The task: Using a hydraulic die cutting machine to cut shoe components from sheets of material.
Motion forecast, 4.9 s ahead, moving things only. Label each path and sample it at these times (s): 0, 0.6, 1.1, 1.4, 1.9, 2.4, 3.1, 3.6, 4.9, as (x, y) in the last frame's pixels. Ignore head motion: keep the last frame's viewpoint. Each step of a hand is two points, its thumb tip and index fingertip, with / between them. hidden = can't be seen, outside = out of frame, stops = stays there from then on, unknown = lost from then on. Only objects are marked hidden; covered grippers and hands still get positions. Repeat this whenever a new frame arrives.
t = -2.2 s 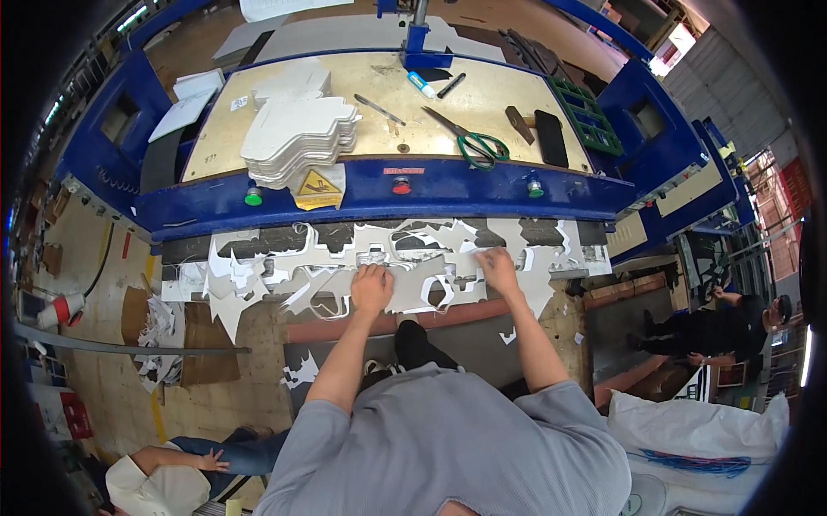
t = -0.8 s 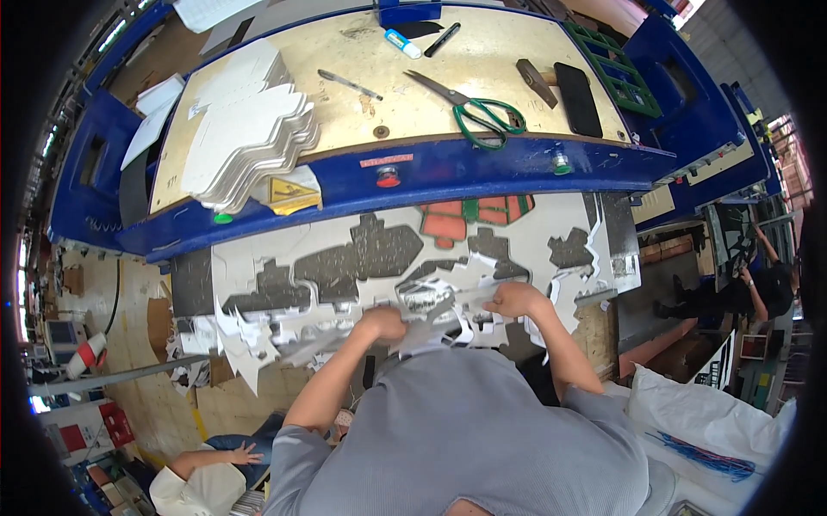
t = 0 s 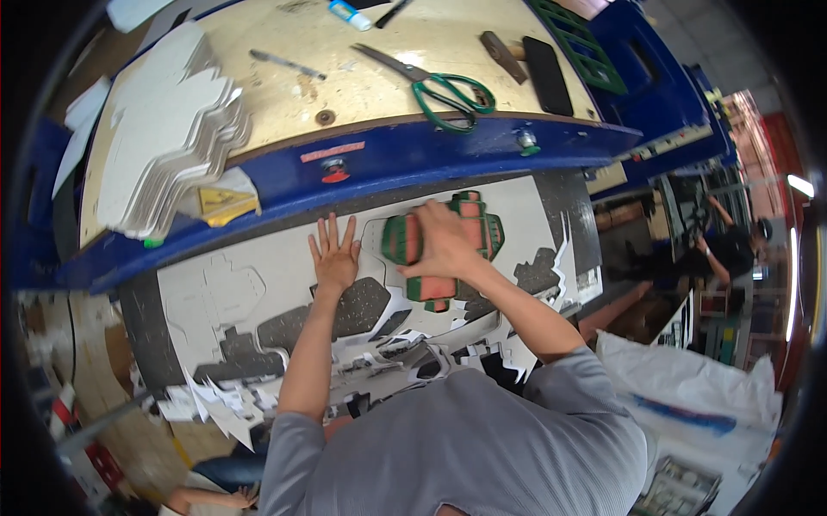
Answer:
green and red cutting die: (442, 248) (579, 230) (517, 267) (519, 265) (519, 265) (519, 265) (519, 265) (517, 273) (522, 275)
die-cut cardboard blank: (375, 239) (424, 241) (422, 241) (432, 238) (423, 233) (432, 234) (431, 240) (433, 236) (429, 227)
left hand: (356, 244)/(351, 218) (362, 282)/(364, 281) (374, 266)/(374, 274) (380, 261)/(377, 268) (375, 263)/(365, 270) (393, 265)/(389, 271) (400, 270)/(398, 271) (419, 264)/(402, 274) (404, 246)/(390, 271)
right hand: (409, 268)/(418, 213) (596, 223)/(604, 205) (487, 311)/(475, 279) (417, 278)/(411, 254) (439, 248)/(435, 239) (441, 248)/(438, 234) (485, 255)/(481, 250) (513, 243)/(515, 227) (421, 270)/(421, 266)

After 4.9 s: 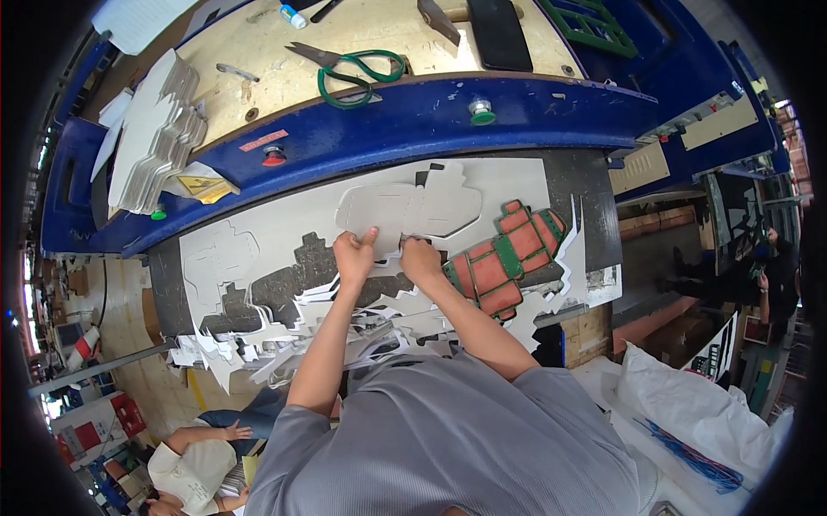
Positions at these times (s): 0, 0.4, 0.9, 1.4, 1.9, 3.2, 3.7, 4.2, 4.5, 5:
die-cut cardboard blank: (408, 210) (407, 224) (434, 194) (453, 174) (441, 178) (405, 222) (288, 301) (235, 261) (245, 251) (241, 258)
small white cardboard scrap: hidden hidden hidden hidden (382, 217) (176, 297) hidden hidden hidden hidden
left hand: (376, 228)/(359, 252) (385, 240)/(374, 246) (393, 228)/(374, 217) (369, 248)/(366, 248) (364, 238)/(375, 226) (181, 296)/(187, 296) (233, 310)/(235, 279) (208, 270)/(193, 262) (208, 260)/(194, 263) (202, 257)/(198, 261)
right hand: (404, 255)/(406, 251) (448, 211)/(460, 191) (440, 201)/(455, 191) (472, 169)/(491, 169) (437, 174)/(436, 162) (389, 240)/(407, 220) (282, 307)/(288, 285) (248, 278)/(240, 260) (249, 263)/(241, 235) (238, 267)/(233, 234)

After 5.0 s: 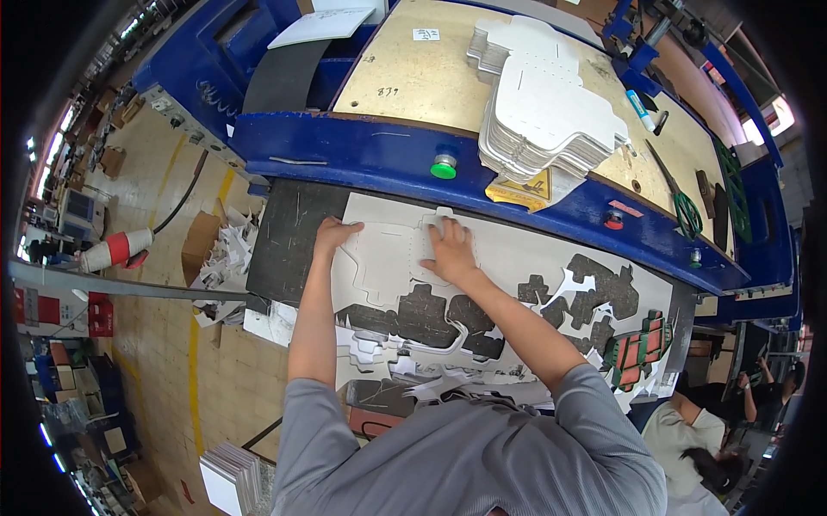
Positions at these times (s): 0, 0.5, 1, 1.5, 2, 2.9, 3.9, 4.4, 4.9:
green and red cutting die: (637, 351) (637, 351) (637, 351) (637, 351) (637, 351) (634, 347) (642, 367) (676, 364) (687, 205)
large grey cardboard sheets with cutouts: (498, 297) (487, 300) (493, 315) (493, 315) (493, 315) (493, 315) (515, 313) (502, 294) (504, 294)
die-cut cardboard blank: (407, 252) (418, 257) (522, 260) (590, 280) (588, 89) (549, 89) stops
die-cut cardboard blank: hidden hidden (523, 264) (596, 280) (622, 111) hidden hidden hidden hidden
left hand: (362, 226)/(341, 226) (350, 217)/(358, 236) (338, 210)/(342, 209) (550, 309)/(532, 294) (623, 73)/outside (506, 118)/(526, 77) (516, 368)/(517, 358) (537, 276)/(539, 260) (542, 277)/(546, 264)
right hand: (423, 264)/(432, 227) (386, 262)/(383, 221) (564, 269)/(562, 251) (661, 286)/(666, 269) (620, 180)/(597, 179) (640, 363)/(635, 326) (663, 353)/(632, 346) (700, 365)/(667, 347) (685, 213)/(696, 169)

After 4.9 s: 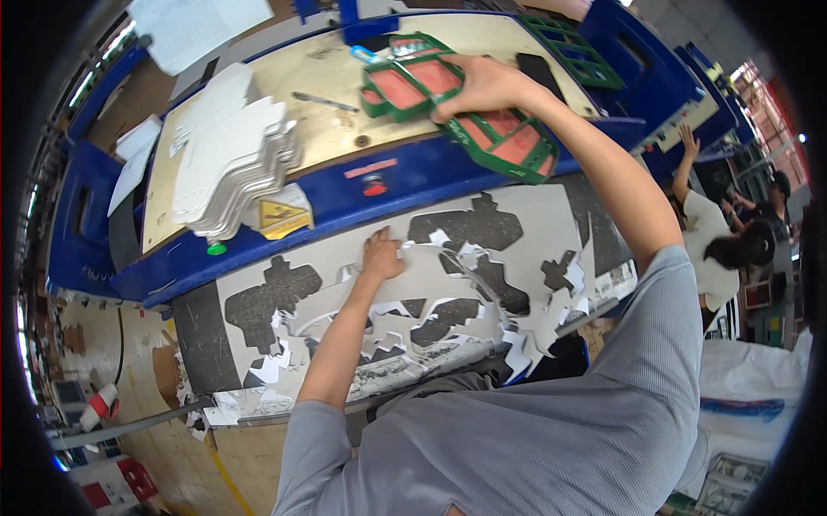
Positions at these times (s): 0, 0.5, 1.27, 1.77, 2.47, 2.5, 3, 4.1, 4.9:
large grey cardboard sheets with cutouts: (401, 290) (417, 294) (441, 303) (482, 313) (543, 290) (544, 291) (572, 274) (622, 253) (596, 230)
left hand: (402, 263)/(402, 248) (396, 259)/(393, 245) (407, 292)/(392, 280) (495, 315)/(511, 277) (603, 287)/(614, 270) (604, 287)/(615, 270) (578, 244)/(582, 215) (522, 339)/(523, 322) (557, 308)/(560, 305)
right hand: (450, 119)/(455, 62) (593, 138)/(590, 106) (559, 344)/(552, 341) (587, 334)/(586, 328) (630, 359)/(607, 323) (622, 352)/(608, 323) (650, 297)/(660, 285) (718, 263)/(719, 260) (699, 233)/(696, 227)

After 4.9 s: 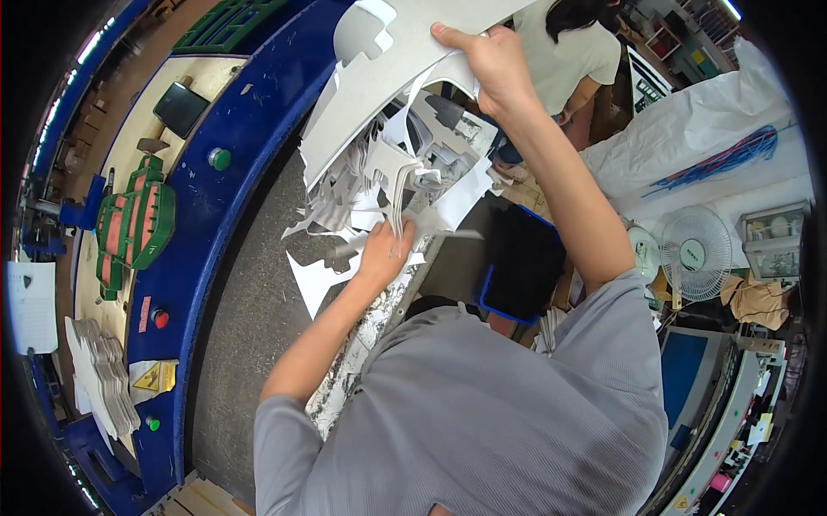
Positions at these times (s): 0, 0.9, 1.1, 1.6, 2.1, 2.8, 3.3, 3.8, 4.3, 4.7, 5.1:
large grey cardboard sheets with cutouts: (388, 129) (415, 115) (427, 114) (417, 131) (372, 151) (363, 193) (360, 197) (350, 199) (342, 167) (331, 108) (338, 116)
left hand: (402, 240)/(403, 235) (427, 241)/(428, 206) (414, 265)/(418, 213) (401, 253)/(400, 240) (340, 246)/(341, 239) (322, 289)/(290, 297) (329, 305)/(313, 313) (341, 287)/(345, 285) (308, 271)/(347, 251) (353, 224)/(359, 225) (372, 212)/(359, 211)
right hand: (433, 31)/(436, 27) (452, 61)/(453, 57) (448, 72)/(448, 66) (472, 79)/(477, 71) (434, 137)/(429, 111) (404, 243)/(378, 219) (400, 289)/(372, 230) (400, 263)/(361, 229) (392, 194)/(359, 169) (390, 80)/(399, 74) (402, 102)/(422, 104)

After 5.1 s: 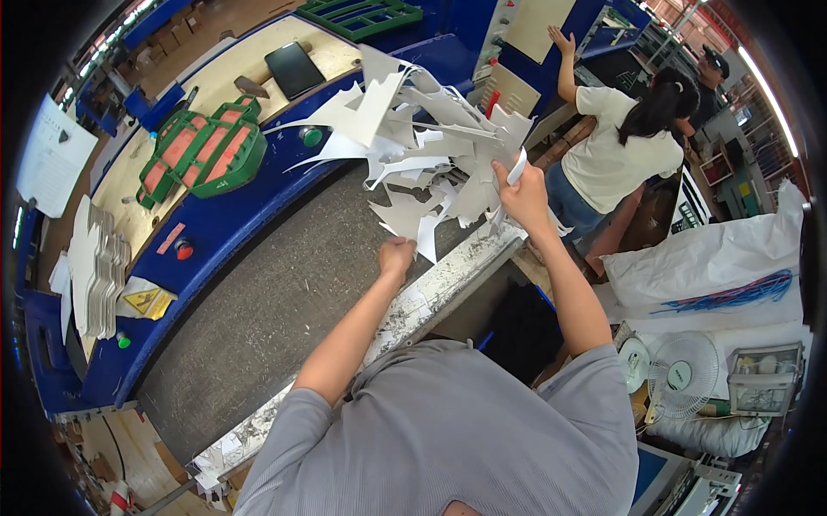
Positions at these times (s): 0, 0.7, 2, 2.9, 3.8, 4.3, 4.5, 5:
large grey cardboard sheets with cutouts: (426, 148) (439, 163) (447, 171) (438, 156) (601, 75) (40, 254) hidden hidden
left hand: (416, 245)/(403, 240) (428, 253)/(425, 224) (436, 159)/(447, 153) (461, 166)/(436, 168) (396, 272)/(393, 269) (254, 289)/(277, 246) (167, 372)/(181, 325) (198, 508)/(195, 489)
right hand: (493, 164)/(509, 172) (509, 188)/(512, 165) (512, 192)/(517, 160) (494, 180)/(508, 130) (740, 100)/(731, 83) unknown

